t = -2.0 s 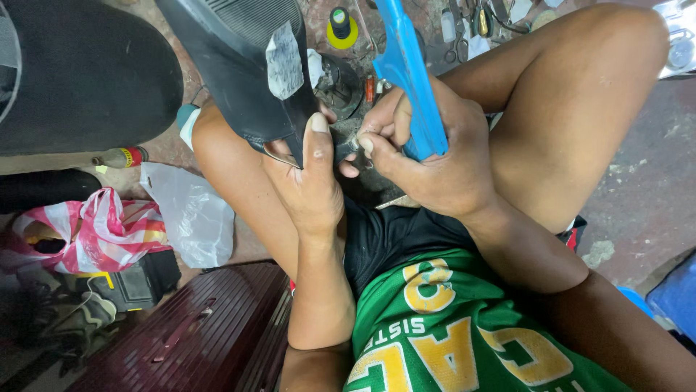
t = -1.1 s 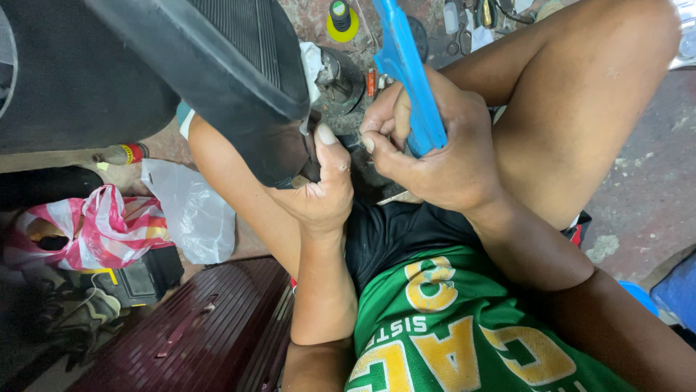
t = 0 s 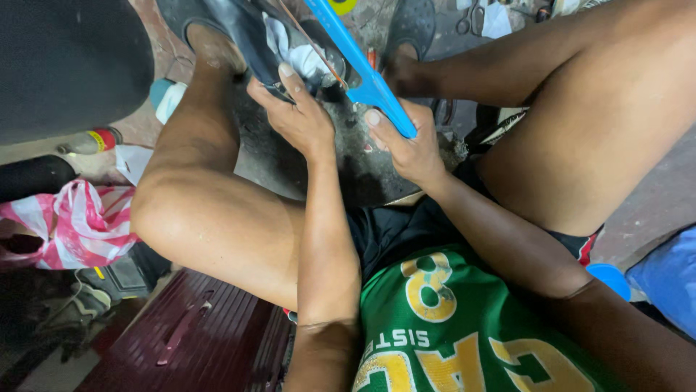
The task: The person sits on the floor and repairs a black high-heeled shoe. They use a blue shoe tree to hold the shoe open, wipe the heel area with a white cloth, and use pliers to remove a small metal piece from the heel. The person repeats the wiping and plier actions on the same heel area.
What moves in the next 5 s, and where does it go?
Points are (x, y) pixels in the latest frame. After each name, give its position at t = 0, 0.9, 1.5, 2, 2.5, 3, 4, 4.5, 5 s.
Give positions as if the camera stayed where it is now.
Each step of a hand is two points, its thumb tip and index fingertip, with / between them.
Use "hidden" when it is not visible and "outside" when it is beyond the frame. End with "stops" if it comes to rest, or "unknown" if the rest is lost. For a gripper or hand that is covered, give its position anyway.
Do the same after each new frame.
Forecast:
black high-heeled shoe: (248, 38) (263, 19) (279, 2) (234, 15) (211, 11) outside (226, 5) (236, 6) (238, 5)
blue hacksaw: (353, 57) (348, 42) (376, 46) (388, 36) (324, 27) (342, 24) (332, 23) stops
white cloth: (296, 52) (313, 36) (333, 26) (310, 42) (295, 30) (301, 23) (300, 29) (302, 33) (303, 34)
left hand: (285, 71)/(264, 70) (301, 45)/(278, 49) (313, 26)/(285, 31) (283, 56)/(253, 62) (263, 48)/(256, 42) (274, 29)/(276, 34) (286, 34)/(271, 39) (290, 34)/(277, 36) (292, 35)/(277, 35)
right hand: (371, 118)/(370, 128) (378, 100)/(373, 109) (400, 117)/(397, 132) (398, 88)/(396, 110) (364, 102)/(367, 124) (360, 82)/(362, 103) (353, 80)/(359, 101) (356, 80)/(362, 101) (362, 78)/(366, 103)

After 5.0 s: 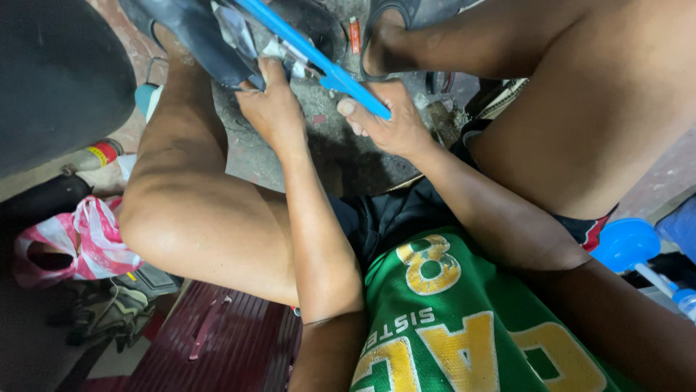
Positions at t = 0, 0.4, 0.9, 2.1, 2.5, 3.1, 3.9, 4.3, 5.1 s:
black high-heeled shoe: (209, 38) (208, 40) (222, 39) (236, 27) (240, 32) (214, 23) (185, 44) (200, 25) (208, 16)
blue hacksaw: (307, 52) (304, 53) (326, 51) (337, 52) (341, 58) (341, 39) (323, 38) (313, 31) (314, 28)
white cloth: (281, 52) (281, 53) (290, 51) (298, 42) (303, 49) (296, 43) (255, 30) (298, 47) (293, 51)
left hand: (268, 57)/(255, 57) (270, 59)/(259, 59) (271, 57)/(260, 58) (279, 48)/(241, 44) (276, 44)/(237, 42) (270, 46)/(257, 48) (270, 54)/(277, 47) (267, 40)/(260, 45) (255, 34)/(235, 37)
right hand: (342, 103)/(353, 121) (345, 108)/(355, 125) (350, 104)/(363, 126) (355, 110)/(357, 122) (352, 110)/(354, 119) (365, 104)/(369, 121) (351, 100)/(354, 120) (341, 84)/(358, 107) (341, 82)/(353, 106)

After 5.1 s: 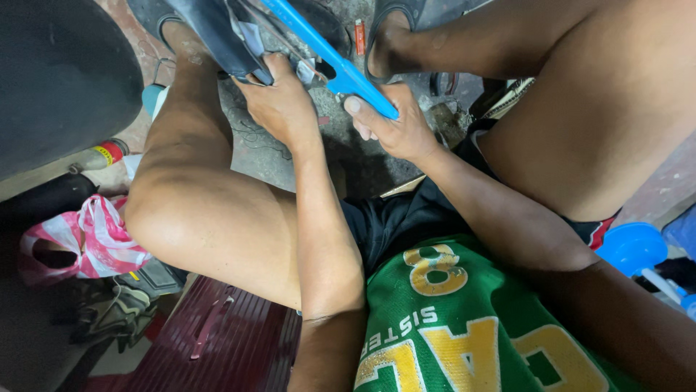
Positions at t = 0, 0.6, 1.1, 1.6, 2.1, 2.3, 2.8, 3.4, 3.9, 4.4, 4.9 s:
black high-heeled shoe: (223, 38) (216, 31) (221, 32) (194, 26) (221, 17) (223, 23) (221, 14) (237, 19) (235, 10) (240, 17) (228, 13)
blue hacksaw: (324, 52) (322, 44) (339, 47) (341, 42) (324, 53) (316, 42) (330, 46) (335, 43) (342, 48) (345, 56) (323, 37)
white cloth: (302, 70) (302, 67) (298, 50) (272, 48) (300, 58) (295, 55) (291, 53) (302, 49) (301, 38) (305, 44) (293, 40)
left hand: (268, 55)/(248, 56) (266, 51)/(248, 50) (264, 48)/(250, 52) (266, 50)/(259, 48) (268, 43)/(237, 38) (265, 42)/(234, 40) (266, 37)/(230, 34) (273, 31)/(226, 33) (275, 32)/(230, 35) (270, 27)/(225, 25) (264, 22)/(225, 17)
right hand: (349, 103)/(359, 123) (350, 100)/(363, 125) (353, 90)/(369, 124) (365, 96)/(372, 129) (355, 110)/(360, 125) (338, 93)/(347, 119) (355, 102)/(360, 125) (354, 97)/(359, 120) (359, 103)/(363, 123) (355, 103)/(360, 118) (330, 75)/(340, 100)

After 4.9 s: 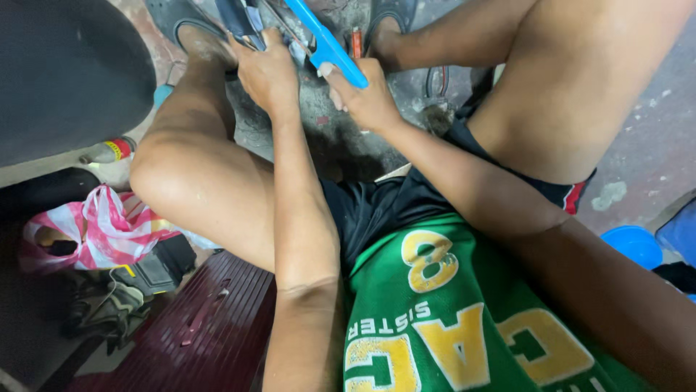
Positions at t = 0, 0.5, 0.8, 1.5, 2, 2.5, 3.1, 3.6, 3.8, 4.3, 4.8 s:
black high-heeled shoe: (237, 20) (154, 50) (114, 82) (91, 194) (197, 122) (140, 88) (129, 82) (124, 255) (183, 296) (268, 301) (358, 296)
blue hacksaw: (321, 38) (349, 40) (366, 58) (398, 74) (380, 61) (386, 59) (395, 69) (383, 83) (383, 83) (382, 78) (362, 75)
white cloth: (294, 46) (277, 78) (279, 94) (258, 113) (326, 123) (302, 97) (313, 98) (265, 121) (251, 132) (245, 168) (253, 193)
left hand: (269, 28)/(234, 24) (247, 73)/(255, 72) (256, 112)/(278, 114) (271, 151)/(263, 133) (307, 139)/(296, 131) (305, 120)/(301, 108) (291, 121)/(317, 124) (273, 171)/(269, 129) (281, 175)/(307, 148) (330, 194)/(315, 170) (318, 189)/(289, 193)
right hand: (327, 71)/(335, 97) (328, 98)/(356, 103) (322, 141)/(361, 144) (333, 168)/(378, 176) (348, 151)/(390, 150) (348, 140)/(392, 141) (346, 159)/(390, 164) (330, 198)/(387, 192) (326, 200)/(384, 188) (338, 197)/(387, 186) (337, 193)/(382, 186)

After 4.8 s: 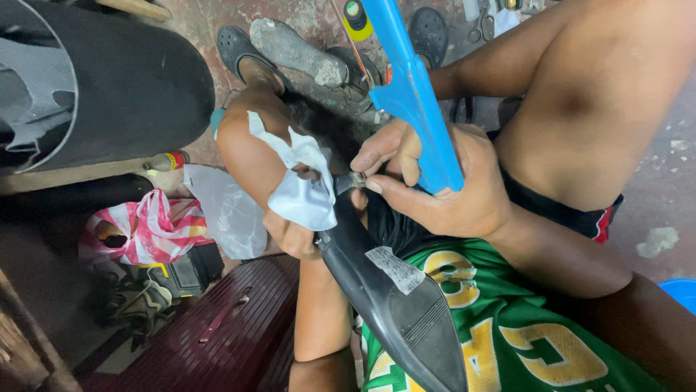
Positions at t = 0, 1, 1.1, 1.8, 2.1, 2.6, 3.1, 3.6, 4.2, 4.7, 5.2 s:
black high-heeled shoe: (386, 294) (412, 262) (414, 249) (374, 183) (369, 138) (371, 141) (367, 144) (365, 138) (366, 138) (362, 135) (365, 128)
blue hacksaw: (407, 78) (380, 109) (373, 109) (383, 73) (391, 73) (347, 77) (335, 72) (329, 69) (329, 67) (321, 73) (333, 69)
white cloth: (300, 185) (344, 177) (342, 176) (333, 123) (328, 98) (335, 96) (322, 94) (317, 91) (315, 91) (305, 93) (305, 92)
left hand: (358, 188)/(331, 188) (327, 214)/(340, 207) (342, 197)/(342, 195) (315, 127)/(332, 122) (305, 97)/(320, 98) (315, 93)/(329, 92) (312, 93)/(327, 93) (311, 92)/(318, 90) (309, 91)/(318, 90) (311, 88)/(315, 86) (316, 88)/(312, 87)
right hand: (375, 184)/(417, 178) (374, 198)/(406, 187) (369, 195)/(397, 185) (371, 148)/(397, 140) (414, 131)/(431, 142) (401, 118)/(413, 140) (390, 107)/(409, 136) (386, 100)/(403, 132) (386, 98)/(403, 130) (378, 114)/(405, 131) (392, 102)/(411, 130)

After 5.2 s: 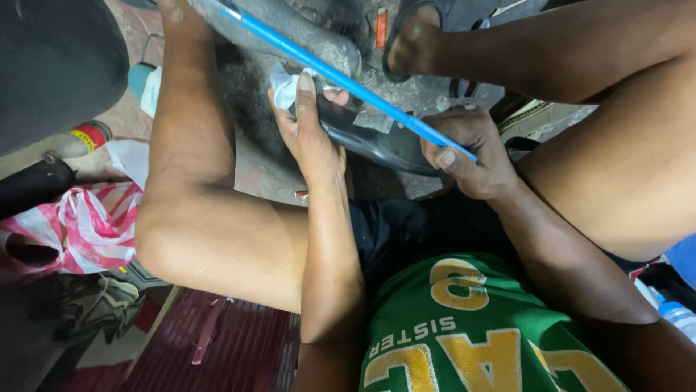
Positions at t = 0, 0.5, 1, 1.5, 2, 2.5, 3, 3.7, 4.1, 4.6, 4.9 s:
black high-heeled shoe: (372, 136) (373, 137) (372, 135) (372, 137) (374, 137) (378, 142) (373, 137) (315, 113) (308, 92) (317, 99) (341, 104)
blue hacksaw: (339, 78) (334, 84) (338, 84) (338, 86) (359, 99) (368, 94) (334, 95) (294, 84) (307, 55) (342, 68) (337, 61)
white cloth: (286, 85) (284, 88) (285, 88) (286, 89) (286, 92) (291, 90) (284, 92) (217, 67) (212, 46) (212, 50) (241, 41)
left hand: (303, 81)/(293, 74) (299, 82)/(298, 78) (299, 80)/(296, 75) (298, 80)/(297, 76) (296, 83)/(296, 77) (298, 81)/(298, 79) (297, 79)/(293, 76) (215, 63)/(219, 54) (215, 33)/(220, 29) (217, 37)/(219, 30) (251, 35)/(251, 28)
right hand: (438, 156)/(446, 167) (437, 160)/(448, 170) (438, 158)/(449, 170) (438, 161)/(448, 172) (456, 169)/(471, 184) (453, 160)/(466, 180) (423, 161)/(441, 161) (350, 124)/(381, 149) (353, 83)/(377, 127) (397, 97)/(411, 141) (393, 103)/(411, 142)

